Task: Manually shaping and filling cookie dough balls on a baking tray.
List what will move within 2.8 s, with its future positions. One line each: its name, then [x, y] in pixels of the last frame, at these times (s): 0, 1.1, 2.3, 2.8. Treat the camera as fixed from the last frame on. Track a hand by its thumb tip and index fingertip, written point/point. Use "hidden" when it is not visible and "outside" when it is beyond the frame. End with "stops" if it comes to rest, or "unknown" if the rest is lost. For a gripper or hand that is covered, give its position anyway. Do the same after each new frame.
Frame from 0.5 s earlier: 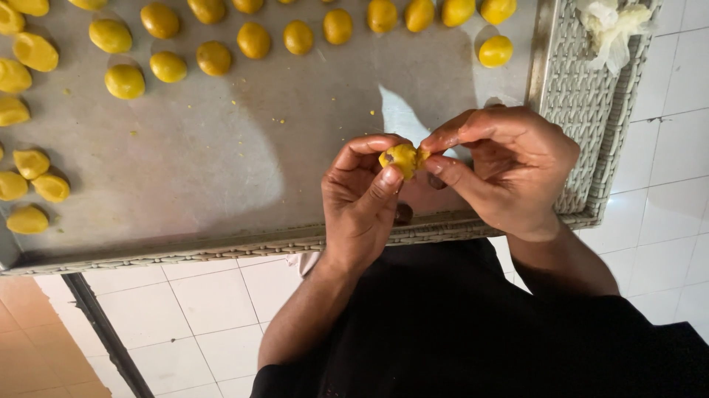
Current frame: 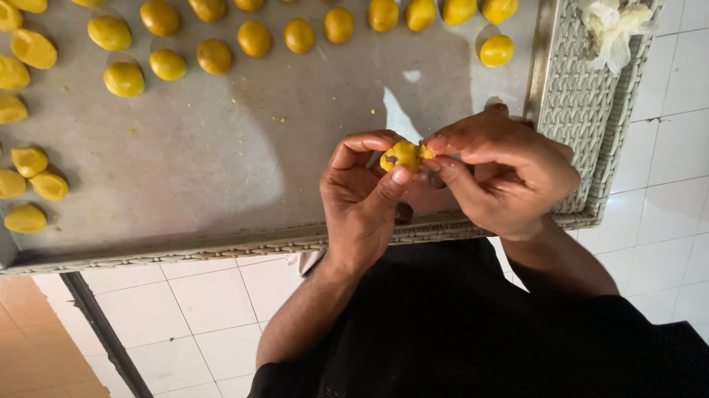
yellow dough ball with dark filling: [404, 157] [407, 167] [418, 167] [417, 175]
left hand: [407, 177]/[388, 147] [421, 185]/[404, 156] [407, 184]/[401, 150] [404, 177]/[401, 159]
right hand: [430, 154]/[469, 154] [424, 156]/[434, 160] [414, 188]/[446, 167] [408, 196]/[433, 179]

